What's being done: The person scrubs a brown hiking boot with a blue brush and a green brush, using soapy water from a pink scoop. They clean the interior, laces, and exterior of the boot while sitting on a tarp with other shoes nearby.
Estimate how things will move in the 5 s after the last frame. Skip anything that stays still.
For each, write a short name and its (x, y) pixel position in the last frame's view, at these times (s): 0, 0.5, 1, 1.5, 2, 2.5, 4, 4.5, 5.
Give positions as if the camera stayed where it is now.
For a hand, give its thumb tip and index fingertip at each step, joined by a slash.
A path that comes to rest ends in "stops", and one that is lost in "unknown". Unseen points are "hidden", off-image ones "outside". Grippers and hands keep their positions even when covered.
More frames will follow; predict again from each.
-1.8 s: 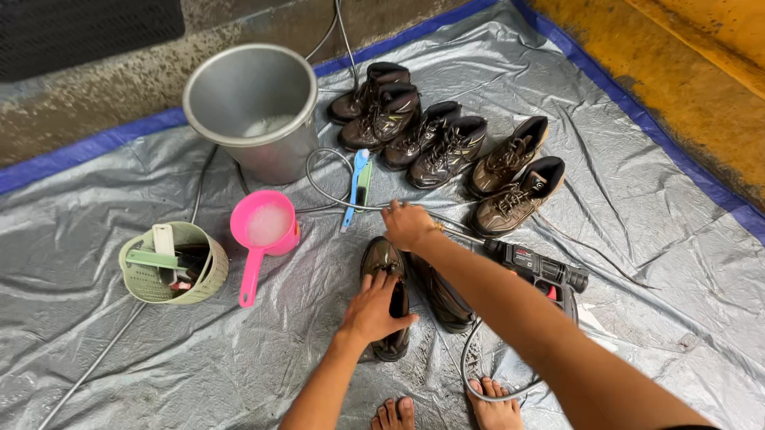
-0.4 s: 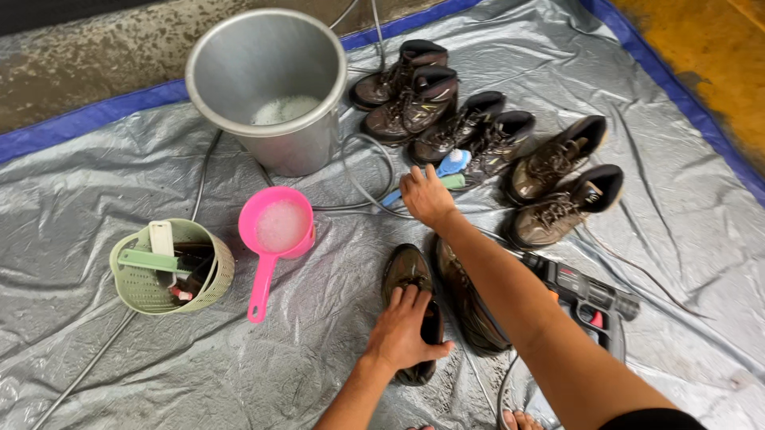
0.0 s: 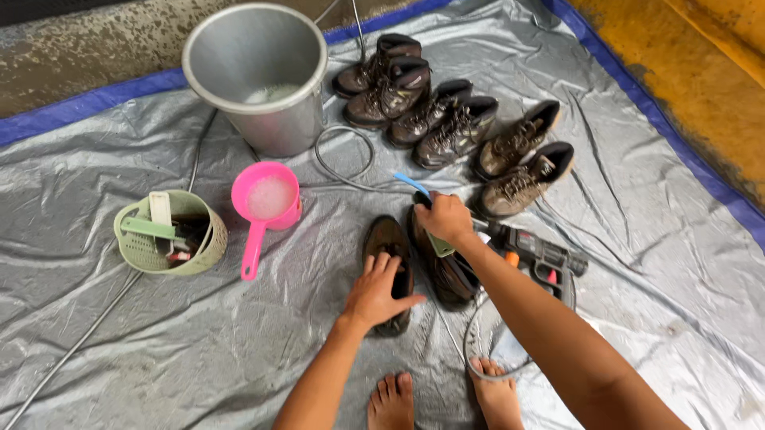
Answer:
blue long-handled brush: (418, 189) (432, 257) (432, 267) (441, 278) (509, 290) (431, 309) (356, 278) (361, 279) (377, 277)
green brush: (439, 242) (439, 306) (430, 255) (439, 269) (471, 353) stops
pink scoop: (265, 201) (265, 201) (263, 202) (322, 250) (335, 266) stops
left hand: (422, 302)/(399, 262) (341, 259)/(327, 241) (278, 244)/(259, 234) (326, 302)/(311, 285) (368, 305)/(363, 260) (356, 244)/(349, 239) (405, 340)/(408, 304) (405, 339)/(409, 305) (410, 333)/(392, 321)
right hand: (416, 207)/(432, 205) (411, 263)/(426, 246) (421, 279)/(432, 253) (427, 281)/(436, 255) (501, 261)/(500, 257) (452, 316)/(452, 298) (367, 283)/(363, 285) (368, 285)/(363, 282) (390, 276)/(383, 265)

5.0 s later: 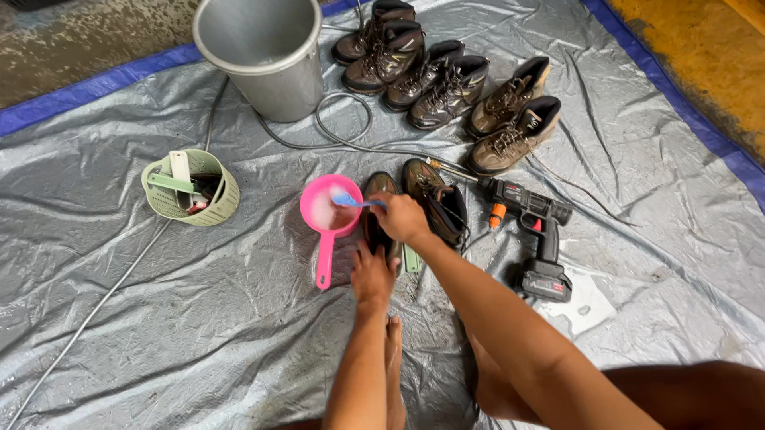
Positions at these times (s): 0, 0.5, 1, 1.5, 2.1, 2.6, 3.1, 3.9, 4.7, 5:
blue long-handled brush: (361, 203) (350, 217) (401, 179) (427, 186) (436, 173) (435, 177) (449, 200) (449, 214) (440, 216) (440, 212)
brown hiking boot: (380, 222) (360, 277) (360, 265) stops
brown hiking boot: (438, 204) (438, 204) (425, 185) (431, 188) (433, 196) (415, 199) (401, 195) (428, 197) (420, 206) (423, 203)
left hand: (397, 260)/(382, 252) (367, 316)/(348, 309) (465, 220)/(457, 217) (464, 224)/(434, 224) (444, 190)/(426, 178) (413, 182)/(415, 174) (401, 188)/(407, 170) (432, 211)/(440, 182) (429, 217)/(436, 185) (434, 217)/(444, 186)
right hand: (376, 207)/(371, 199) (358, 220)/(356, 216) (431, 187)/(427, 177) (457, 199)/(452, 190) (470, 191)/(466, 182) (457, 196)/(450, 200) (469, 213)/(474, 210) (456, 227)/(461, 225) (450, 220)/(456, 218) (444, 217)/(449, 214)

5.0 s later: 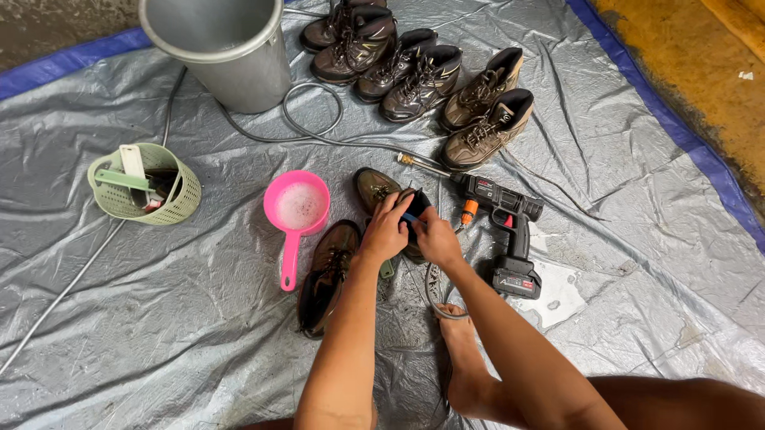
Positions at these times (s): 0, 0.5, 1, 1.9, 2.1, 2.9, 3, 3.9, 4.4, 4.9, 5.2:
blue long-handled brush: (410, 219) (421, 218) (416, 209) (412, 215) (417, 218) (417, 229) (420, 223) (439, 208) (440, 219) (442, 225) (442, 228)
brown hiking boot: (393, 210) (397, 214) (394, 212) (389, 214) (391, 216) (400, 211) (398, 207) (416, 197) stops
left hand: (404, 225)/(413, 193) (401, 223)/(410, 192) (401, 226)/(412, 196) (398, 227)/(405, 193) (401, 218)/(403, 187) (425, 268)/(395, 196) (425, 258)/(394, 200) (425, 256)/(433, 201) (429, 257)/(439, 201) (424, 249)/(440, 203) (427, 249)/(439, 198)
right hand: (414, 224)/(420, 221) (428, 223)/(434, 218) (416, 208)/(422, 208) (410, 221)/(415, 217) (429, 223)/(431, 217) (418, 230)/(429, 241) (419, 231)/(430, 217) (452, 221)/(445, 215) (448, 230)/(437, 217) (436, 231)/(442, 230) (445, 239)/(452, 246)

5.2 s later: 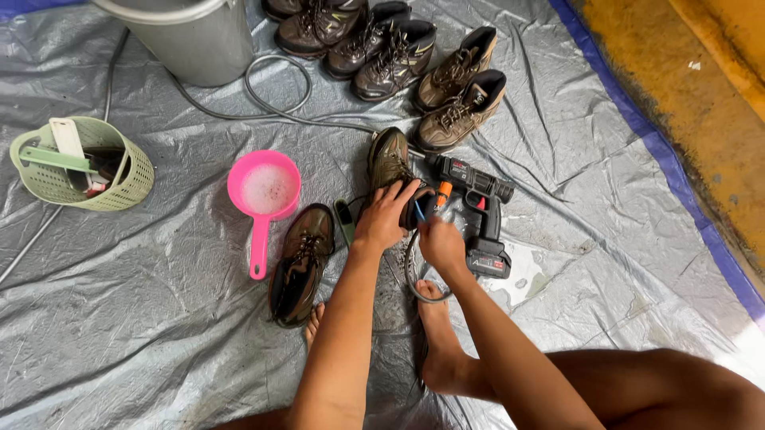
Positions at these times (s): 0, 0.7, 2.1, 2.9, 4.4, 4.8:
blue long-handled brush: (420, 213) hidden (408, 205) (408, 203) (388, 209) (391, 218)
brown hiking boot: (396, 177) (394, 179) (392, 178) (379, 179) (373, 189) (375, 191)
left hand: (405, 234)/(418, 182) (407, 235)/(416, 184) (397, 227)/(404, 176) (396, 195)/(386, 172) (372, 175)/(368, 174) (374, 175)/(369, 174)
right hand: (422, 223)/(429, 231) (418, 206)/(424, 206) (420, 221)/(422, 228) (416, 227)/(425, 220) (403, 227)/(413, 227) (404, 236)/(413, 236)

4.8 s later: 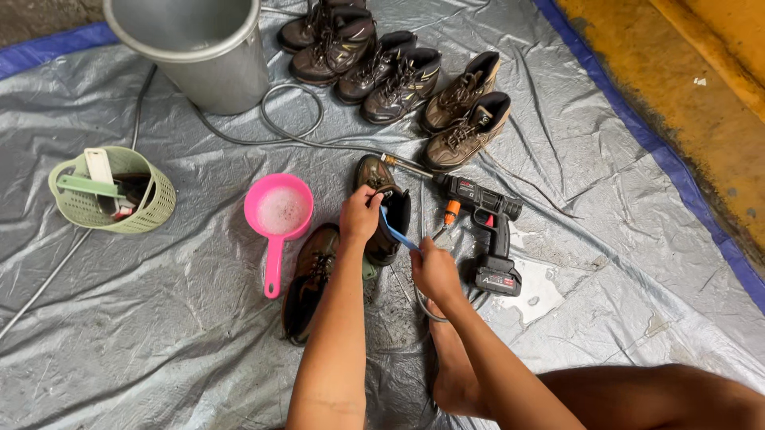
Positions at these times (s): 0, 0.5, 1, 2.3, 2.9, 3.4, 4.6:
blue long-handled brush: (398, 235) (397, 234) (398, 240) (396, 223) (395, 214) (392, 217) (395, 223)
right hand: (411, 253)/(421, 253) (409, 248)/(417, 254) (415, 256)/(423, 263) (403, 231)/(408, 234) (406, 226)/(410, 220) (399, 224)/(406, 222) (406, 231)/(414, 230)

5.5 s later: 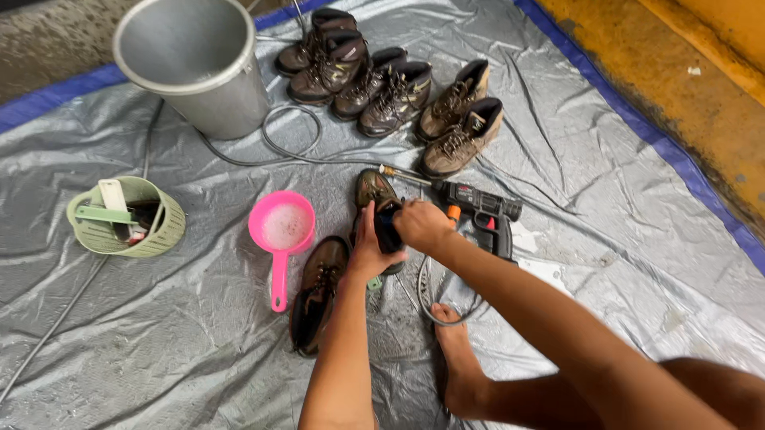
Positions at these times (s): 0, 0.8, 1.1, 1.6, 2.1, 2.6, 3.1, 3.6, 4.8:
blue long-handled brush: hidden (414, 242) (431, 218) (303, 224) (306, 222) (448, 221) (421, 248) (419, 226) (400, 238)
brown hiking boot: (380, 217) (389, 218) (380, 227) (382, 207) (379, 213) (376, 199) (388, 205) (385, 203) (374, 207)
left hand: (405, 258)/(370, 202) (411, 263)/(392, 211) (402, 257)/(373, 211) (374, 240)/(348, 195) (390, 248)/(369, 206) (388, 243)/(381, 198) (391, 255)/(399, 210) (389, 255)/(394, 209) (388, 249)/(391, 206)
right hand: (404, 222)/(404, 221) (435, 240)/(436, 248) (459, 217)/(453, 215) (319, 227)/(321, 219) (328, 223)/(326, 220) (479, 222)/(476, 216) (428, 257)/(423, 253) (432, 232)/(432, 229) (400, 241)/(397, 237)

